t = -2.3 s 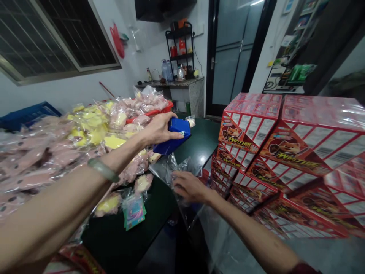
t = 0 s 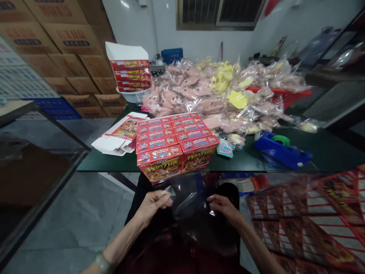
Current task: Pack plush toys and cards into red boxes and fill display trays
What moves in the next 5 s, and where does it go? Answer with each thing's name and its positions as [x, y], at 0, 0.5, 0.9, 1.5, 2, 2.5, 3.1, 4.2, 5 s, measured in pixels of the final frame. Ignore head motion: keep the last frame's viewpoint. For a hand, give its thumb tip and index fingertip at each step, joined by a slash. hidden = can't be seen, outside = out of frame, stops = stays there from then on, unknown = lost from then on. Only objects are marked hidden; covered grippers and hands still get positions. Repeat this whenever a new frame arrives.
clear plastic wrapping bag: [193, 209] [202, 221] [172, 148] [168, 120] [165, 133] [169, 137] [167, 138] [174, 136] [177, 135]
bundle of red boxes: [176, 146] [176, 146] [176, 146] [176, 146] [176, 146] [176, 146] [176, 146] [177, 141] [183, 144]
left hand: [172, 194]/[172, 196] [148, 205]/[147, 202] [143, 165]/[131, 143] [137, 117]/[132, 123] [143, 113]/[138, 121] [143, 110]/[138, 119] [143, 108]/[139, 114] unknown
right hand: [209, 203]/[206, 198] [278, 163]/[253, 166] [218, 121]/[210, 109] [199, 89]/[206, 100] [192, 100]/[195, 106] [193, 102]/[196, 106] [189, 102]/[192, 106] [192, 95]/[193, 100] [224, 106]/[233, 91]

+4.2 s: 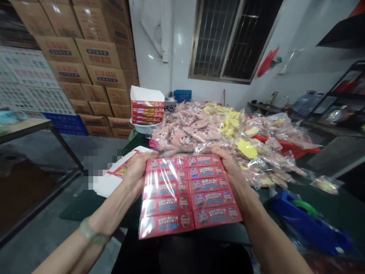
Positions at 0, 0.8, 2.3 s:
clear plastic wrapping bag: [187, 194] [195, 204] [193, 197]
bundle of red boxes: [188, 196] [195, 210] [196, 202]
right hand: [209, 151]/[210, 156] [255, 188]/[262, 171] [169, 203]/[164, 202]

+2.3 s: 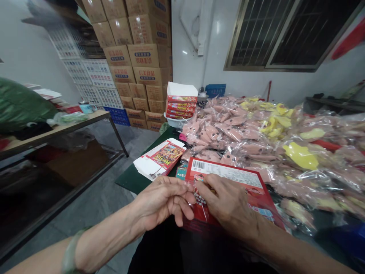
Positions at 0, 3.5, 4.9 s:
bundle of red boxes: [231, 196] [226, 196] [222, 193]
left hand: [191, 190]/[194, 193] [193, 177]/[197, 173] [197, 168]/[186, 173]
right hand: [202, 190]/[196, 189] [280, 189]/[276, 196] [267, 184]/[280, 193]

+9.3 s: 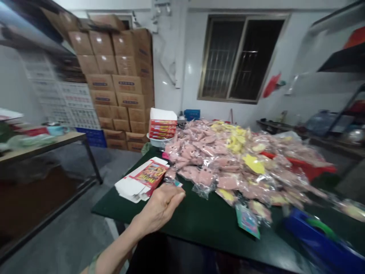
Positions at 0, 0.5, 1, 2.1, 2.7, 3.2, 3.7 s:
red printed card box: [145, 177] [149, 179] [149, 175] [193, 199] [196, 199] [199, 201] [202, 204]
left hand: [181, 194]/[187, 197] [149, 191]/[147, 177] [144, 182]/[133, 164] [187, 201]/[179, 181] [182, 183]/[182, 175] [188, 190]/[193, 192] [196, 192]/[200, 189]

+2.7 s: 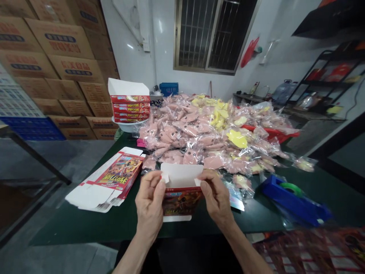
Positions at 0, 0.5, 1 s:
red printed card box: [181, 196] [185, 196] [188, 200]
left hand: [161, 184]/[160, 172] [169, 190]/[177, 191] [180, 194]/[186, 189]
right hand: [204, 184]/[201, 179] [207, 186]/[198, 181] [205, 189]/[202, 186]

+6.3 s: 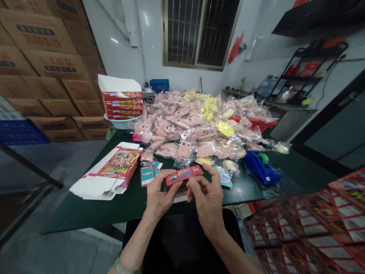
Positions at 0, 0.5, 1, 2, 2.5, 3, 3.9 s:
red printed card box: [184, 181] [186, 179] [175, 177] [183, 182] [187, 185] [191, 191] [174, 189]
yellow plush toy in clear bag: [225, 129] [225, 129] [225, 129] [226, 125] [234, 131] [217, 166] hidden
left hand: [179, 181]/[176, 173] [179, 181]/[188, 170] [158, 175]/[156, 165] unknown
right hand: [192, 179]/[202, 167] [189, 174]/[199, 166] [194, 186]/[205, 173] [228, 125]/[229, 123] [245, 130]/[239, 123] [227, 143]/[221, 136] [194, 181]/[197, 167]

